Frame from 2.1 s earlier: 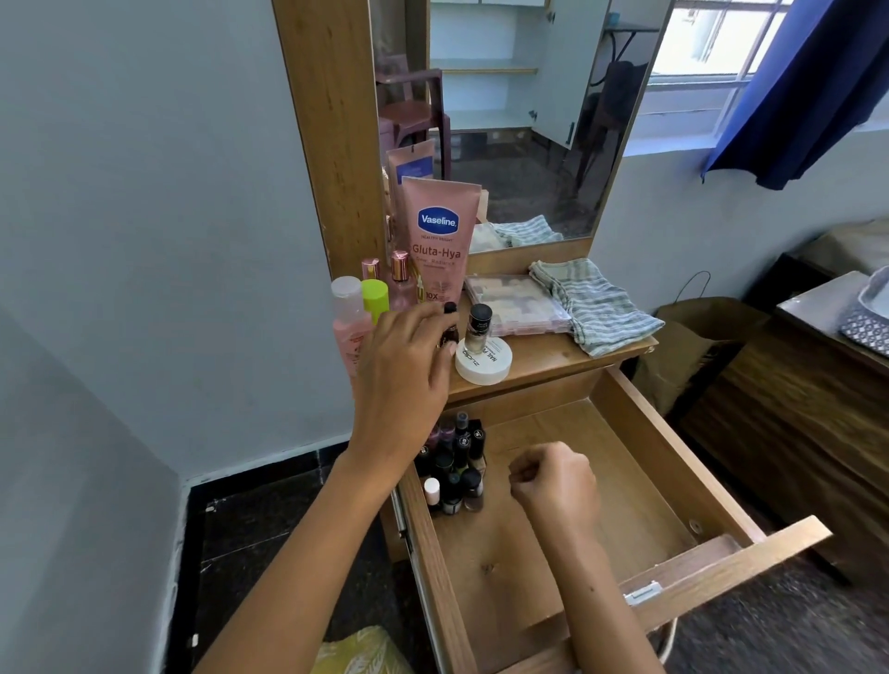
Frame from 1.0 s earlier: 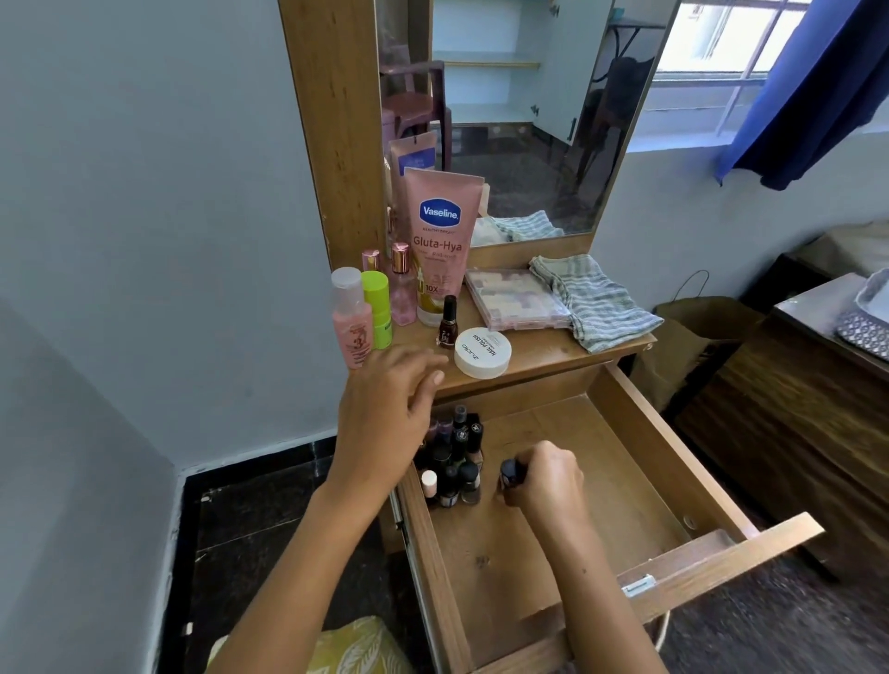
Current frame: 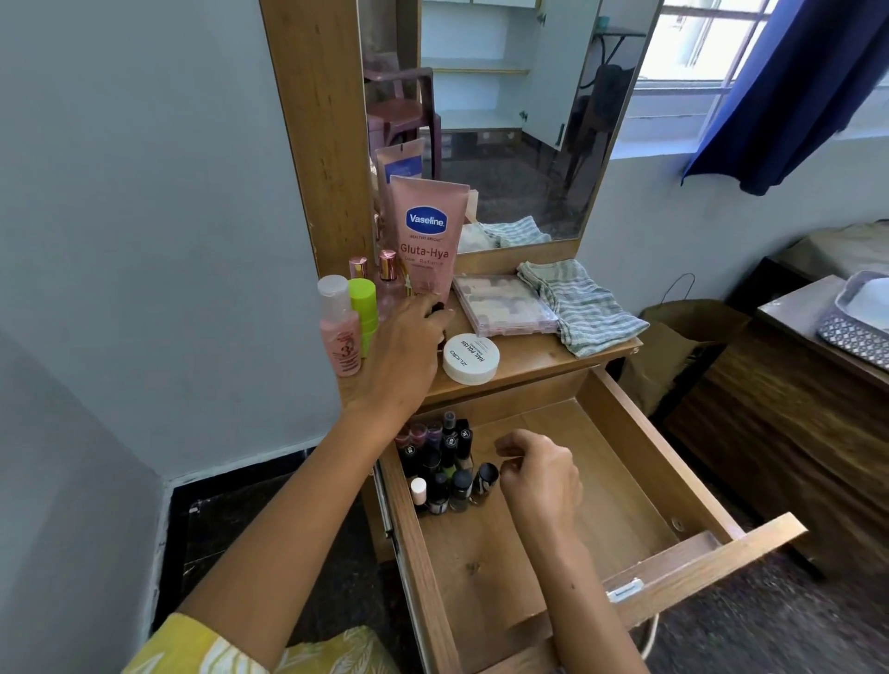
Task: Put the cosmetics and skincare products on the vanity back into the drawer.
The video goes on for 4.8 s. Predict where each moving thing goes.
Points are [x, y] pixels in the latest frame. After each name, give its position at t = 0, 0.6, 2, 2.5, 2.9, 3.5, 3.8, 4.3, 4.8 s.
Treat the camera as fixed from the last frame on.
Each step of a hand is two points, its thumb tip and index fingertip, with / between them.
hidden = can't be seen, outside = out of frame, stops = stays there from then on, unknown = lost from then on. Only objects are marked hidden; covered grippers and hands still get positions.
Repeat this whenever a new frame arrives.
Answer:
dark brown nail polish bottle with black cap: [438, 322] [453, 432] [499, 476] stops
lime green roll-on bottle: [364, 311] [364, 311] [364, 311] [364, 311] [364, 311] [350, 316] [357, 318] [344, 322] [446, 455]
pink bottle with white cap: [339, 327] [339, 327] [339, 327] [339, 327] [339, 327] [392, 331] [408, 318] [405, 321] [402, 323]
left hand: [430, 335]/[448, 308] [465, 426]/[461, 398] [416, 524]/[413, 470] [422, 482]/[420, 423] [371, 376]/[328, 342] [389, 368]/[389, 360] [381, 351]/[343, 321] [370, 341]/[341, 321] [458, 491]/[447, 428]
right hand: [515, 462]/[497, 435] [494, 436]/[489, 409] [526, 481]/[504, 460] [510, 444]/[493, 440] [448, 427]/[434, 417] [361, 350]/[389, 321] [390, 337]/[411, 302] [391, 349]/[412, 312] [414, 474]/[441, 421]

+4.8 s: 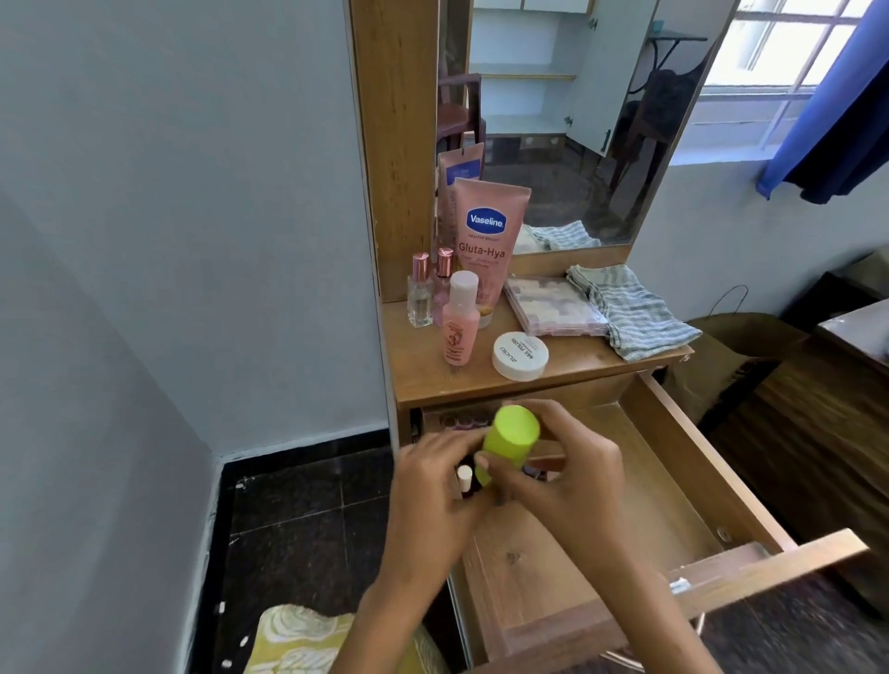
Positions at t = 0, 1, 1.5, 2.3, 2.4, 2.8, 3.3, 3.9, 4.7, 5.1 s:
lime green roll-on bottle: [506, 443] [483, 501] stops
clear perfume bottle with rose-gold cap: [420, 292] [420, 292] [420, 292] [403, 322] [424, 366] [541, 487] [509, 504] stops
pink perfume bottle with rose-gold cap: [443, 283] [443, 283] [443, 283] [443, 283] [443, 283] [443, 283] [443, 283] [443, 283] [442, 280] [389, 327]
left hand: [511, 481]/[503, 420] [443, 454]/[447, 437] [415, 349]/[411, 319] [422, 341]/[398, 318] [443, 388]/[419, 356] [492, 491]/[480, 430] [449, 473]/[453, 455] [433, 419]/[437, 401] [449, 295]/[436, 274] [413, 346]/[382, 320]
right hand: [472, 459]/[498, 412] [481, 519]/[485, 484] [463, 416]/[463, 418] [458, 407]/[465, 406] [451, 414]/[464, 387] [528, 512]/[543, 480] [509, 523]/[513, 500] [520, 444]/[511, 441] [479, 401]/[479, 404] [469, 408]/[473, 413]

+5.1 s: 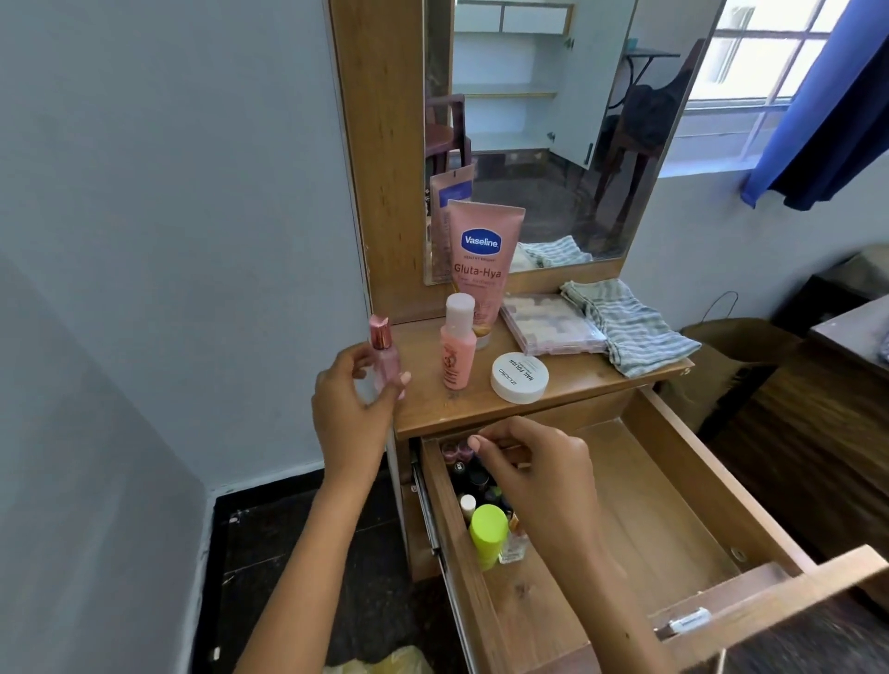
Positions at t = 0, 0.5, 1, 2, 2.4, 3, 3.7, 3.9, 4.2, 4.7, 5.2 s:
pink bottle with white cap: [457, 342] [457, 342] [457, 342] [457, 342] [463, 344] [578, 371] [551, 471] [550, 473] [554, 474] [564, 489] [564, 489]
pink perfume bottle with rose-gold cap: [385, 357] [563, 509] [570, 541] [584, 541] stops
left hand: [410, 372]/[377, 346] [547, 519]/[518, 452] [513, 543]/[508, 512] [496, 506]/[487, 481] [470, 328]/[460, 269] [573, 389]/[539, 316] [542, 551]/[556, 511] [543, 554]/[556, 509] [566, 538]/[567, 483] [522, 427]/[535, 377] [532, 399]/[517, 378]
right hand: [472, 437]/[475, 442] [544, 501]/[559, 498] [558, 549]/[560, 527] [600, 480]/[579, 469] [530, 400]/[519, 389] [560, 397]/[583, 375] [562, 494]/[563, 475] [568, 496]/[563, 478] [562, 488]/[566, 487] [576, 368]/[564, 339] [551, 343]/[546, 329]

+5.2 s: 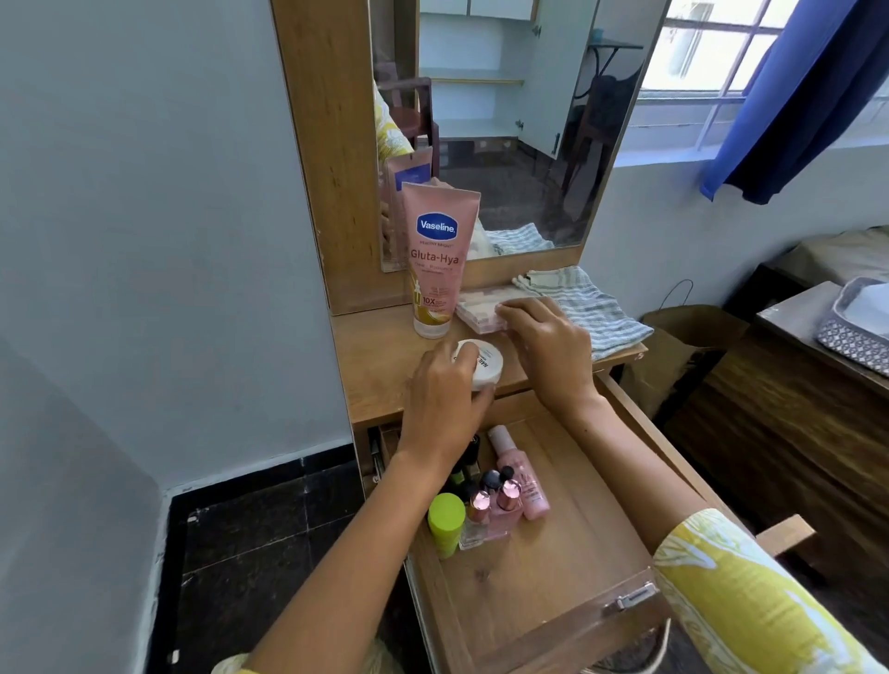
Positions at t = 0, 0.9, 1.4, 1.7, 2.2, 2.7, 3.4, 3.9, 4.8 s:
clear plastic cosmetics case: [490, 308] [598, 431] [574, 444] [568, 450] [595, 468] stops
round white cream jar: [481, 363] [481, 363] [481, 363] [481, 363] [481, 363] [473, 378] [615, 532] [628, 507] [631, 517]
left hand: [490, 386]/[474, 365] [449, 407]/[448, 376] [445, 410]/[446, 375] [444, 411]/[445, 376] [433, 411]/[443, 373] [441, 405]/[428, 366] [455, 407]/[431, 363] [451, 408]/[431, 363] [444, 249]/[437, 186]
right hand: [508, 329]/[504, 316] [634, 451]/[628, 433] [609, 480]/[603, 461] [593, 478]/[580, 453] [503, 394]/[494, 375] [453, 392]/[473, 371] [610, 524]/[615, 507] [580, 522]/[603, 514] [458, 321]/[469, 304]

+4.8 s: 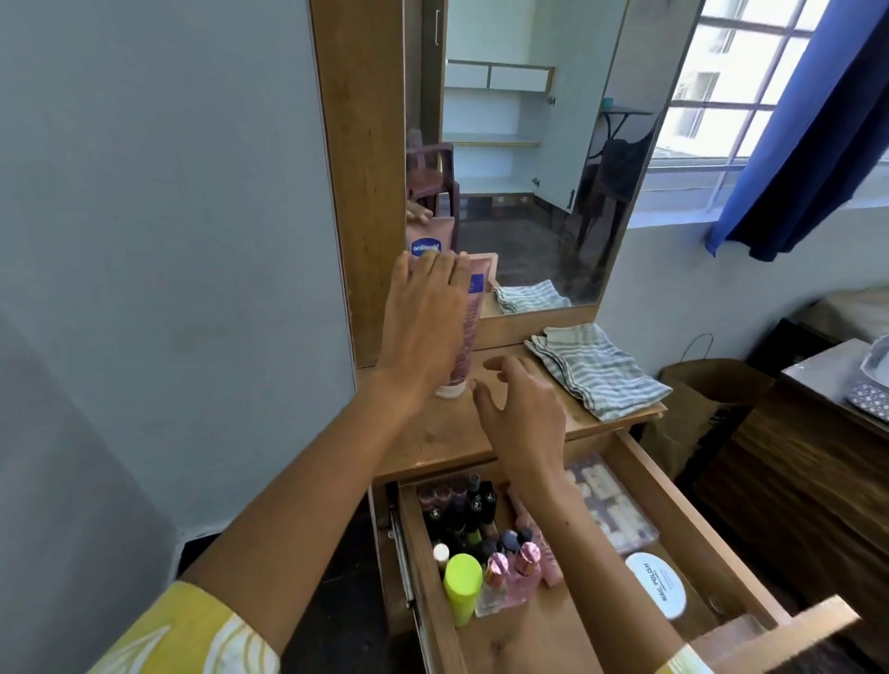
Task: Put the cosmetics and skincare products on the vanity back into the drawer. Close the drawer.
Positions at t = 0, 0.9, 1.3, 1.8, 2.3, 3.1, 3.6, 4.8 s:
pink Vaseline lotion tube: [465, 320] [600, 492] [626, 542] [586, 630] [542, 653] [534, 657] [539, 664] [541, 653]
left hand: [466, 311]/[460, 254] [596, 493]/[560, 484] [546, 526]/[556, 498] [500, 577]/[525, 544] [490, 571]/[529, 538] [488, 567]/[528, 541] [490, 553]/[523, 521] outside
right hand: [478, 378]/[488, 362] [612, 518]/[564, 437] [672, 591]/[608, 504] [622, 654]/[564, 605] [582, 669]/[533, 633] [565, 642]/[517, 616] [556, 620]/[534, 596] outside

